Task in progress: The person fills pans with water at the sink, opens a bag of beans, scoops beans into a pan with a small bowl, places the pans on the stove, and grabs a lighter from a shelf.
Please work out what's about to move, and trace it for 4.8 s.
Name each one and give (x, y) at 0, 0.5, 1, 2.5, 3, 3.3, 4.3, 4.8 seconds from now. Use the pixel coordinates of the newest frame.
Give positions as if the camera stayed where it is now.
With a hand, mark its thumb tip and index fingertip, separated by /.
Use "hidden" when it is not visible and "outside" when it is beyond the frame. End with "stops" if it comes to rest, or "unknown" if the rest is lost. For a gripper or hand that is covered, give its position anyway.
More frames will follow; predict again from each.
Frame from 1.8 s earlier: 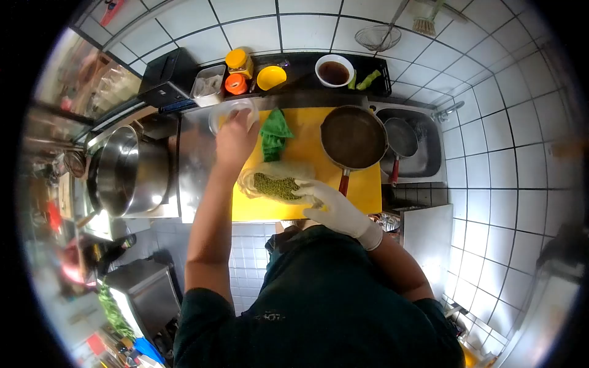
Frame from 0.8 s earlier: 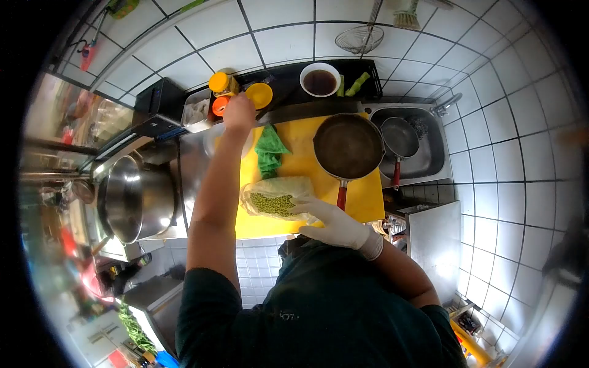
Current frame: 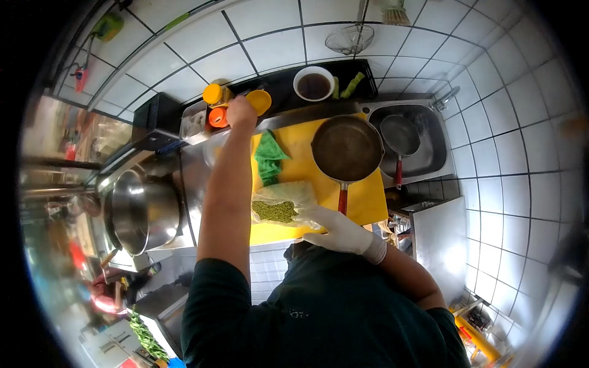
small yellow bowl: (259, 102) (238, 101) (212, 180) (286, 209) (281, 217) (273, 225) (340, 144) (343, 134)
plastic bag of green beans: (279, 206) (271, 210) (266, 219) (263, 220) (263, 223) (268, 218) (311, 212) (318, 210)
left hand: (245, 103)/(242, 103) (227, 107)/(225, 105) (201, 180)/(202, 182) (274, 198)/(275, 195) (271, 215)/(274, 214) (261, 222)/(266, 219) (324, 143)/(324, 142) (334, 140)/(333, 130)
right hand: (307, 237)/(299, 212) (301, 235)/(291, 216) (298, 216)/(284, 206) (294, 223)/(285, 196) (295, 227)/(288, 197) (314, 213)/(302, 195) (319, 229)/(315, 213) (315, 229)/(308, 212)

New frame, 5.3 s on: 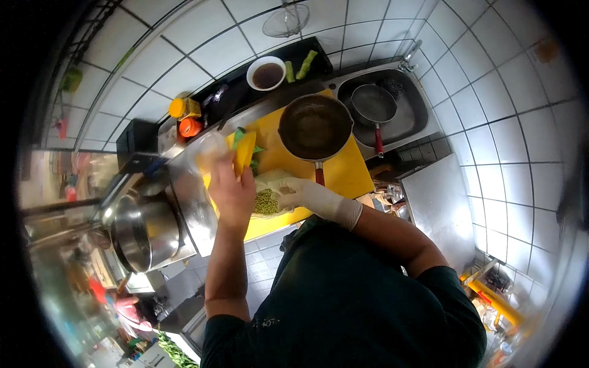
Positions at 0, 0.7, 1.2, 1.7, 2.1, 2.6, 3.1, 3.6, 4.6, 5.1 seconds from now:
small yellow bowl: (245, 152) hidden hidden (265, 190) (272, 199) (264, 203) (264, 207) (258, 212) (309, 118) (217, 135)
plastic bag of green beans: (269, 195) (255, 201) (266, 193) (256, 195) (252, 201) (247, 204) (249, 203) (259, 198) (282, 203) (259, 205)
left hand: (244, 166)/(237, 152) (243, 198)/(241, 194) (247, 198)/(244, 195) (264, 193)/(265, 186) (255, 200)/(249, 186) (255, 214)/(253, 201) (257, 215)/(254, 204) (251, 222)/(252, 216) (303, 132)/(305, 125) (210, 143)/(207, 143)
right hand: (279, 204)/(273, 187) (273, 199)/(271, 185) (280, 195)/(293, 176) (271, 188)/(271, 185) (262, 195)/(263, 181) (260, 194)/(259, 179) (264, 195)/(260, 181) (276, 187)/(272, 174) (294, 212)/(282, 190) (285, 212)/(278, 194)

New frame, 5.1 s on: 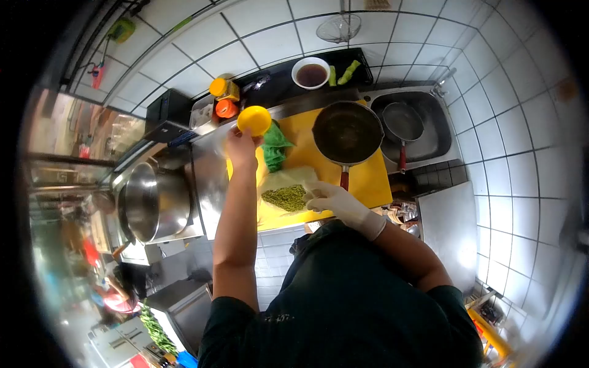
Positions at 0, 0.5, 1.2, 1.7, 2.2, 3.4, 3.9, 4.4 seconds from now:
small yellow bowl: (254, 121) (251, 93) (257, 91) stops
plastic bag of green beans: (286, 193) (284, 192) (281, 191) (263, 193) (258, 197) (279, 186) (282, 215) (320, 274)
left hand: (246, 127)/(243, 126) (244, 97)/(240, 96) (245, 95)/(239, 86) (253, 211)/(238, 206) (266, 195)/(272, 196) (286, 204)/(285, 181) (265, 220)/(268, 216) (314, 268)/(313, 267)
right hand: (312, 204)/(306, 187) (314, 205)/(310, 181) (311, 197)/(304, 179) (290, 182)/(285, 166) (267, 188)/(256, 173) (281, 195)/(298, 166) (366, 249)/(390, 232) (383, 318)/(396, 313)

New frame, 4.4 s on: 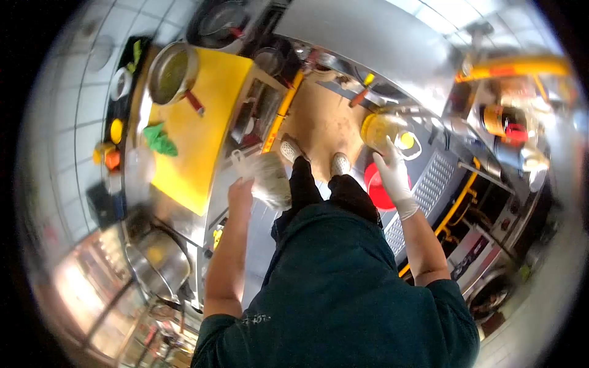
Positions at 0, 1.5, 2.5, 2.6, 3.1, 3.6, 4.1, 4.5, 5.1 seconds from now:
large dark pan with red handle: (172, 74) (172, 74) (172, 75) (172, 75) (170, 74) (171, 75) (170, 72) (179, 58) (251, 44)
small gray pan with red handle: (221, 20) (221, 20) (211, 17) (210, 16) (216, 15) (206, 7) outside outside (393, 101)
left hand: (251, 179)/(254, 180) (179, 117)/(182, 121) (175, 87)/(182, 87) (175, 87)/(182, 88) (174, 86)/(180, 86) (177, 87)/(181, 86) (173, 88)/(176, 86) (170, 84)/(174, 81) (216, 73)/(222, 73)
right hand: (376, 156)/(389, 138) (308, 105)/(315, 95) (223, 21)/(227, 28) (222, 22)/(226, 29) (228, 21)/(232, 30) (223, 13)/(227, 20) (231, 2)/(236, 11) (272, 9)/(274, 26) (373, 137)/(354, 149)

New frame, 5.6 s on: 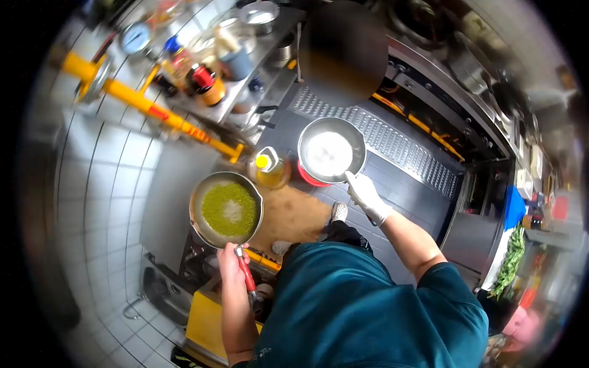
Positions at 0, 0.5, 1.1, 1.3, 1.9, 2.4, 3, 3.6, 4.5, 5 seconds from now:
large dark pan with red handle: (226, 210) (325, 129) (360, 79) (365, 65) (340, 16) outside outside outside stops
small gray pan with red handle: (331, 150) (411, 127) (433, 100) (431, 88) (394, 43) (369, 15) (360, 2) outside outside outside
left hand: (234, 244)/(238, 243) (323, 163)/(326, 164) (358, 103)/(361, 106) (367, 86)/(368, 89) (341, 28)/(344, 30) outside outside outside outside outside
right hand: (348, 173)/(348, 190) (423, 146)/(418, 159) (446, 115)/(442, 124) (446, 101)/(448, 116) (409, 50)/(412, 64) (382, 17)/(384, 30) (371, 3)/(370, 12) outside outside outside

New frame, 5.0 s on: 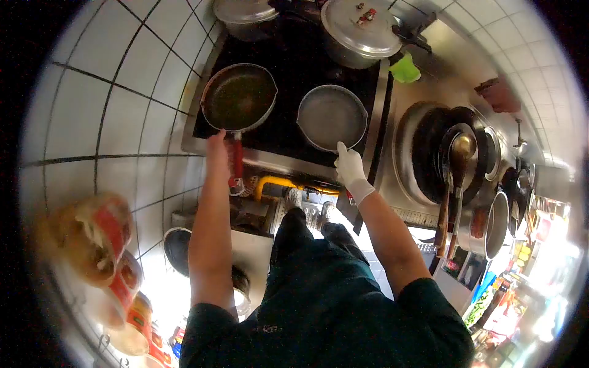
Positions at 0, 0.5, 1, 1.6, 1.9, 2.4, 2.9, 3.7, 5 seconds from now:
left hand: (223, 130)/(224, 133) (227, 126)/(215, 121) (391, 176)/(347, 134) (441, 341)/(446, 336) (424, 301)/(426, 296) (426, 315)/(428, 312) (408, 340)/(409, 338) (404, 357)/(404, 356) (384, 359)/(386, 355)
right hand: (340, 144)/(337, 158) (345, 146)/(351, 150) (402, 264)/(407, 244) (384, 364)/(381, 362) (359, 355)/(352, 352) outside outside outside outside

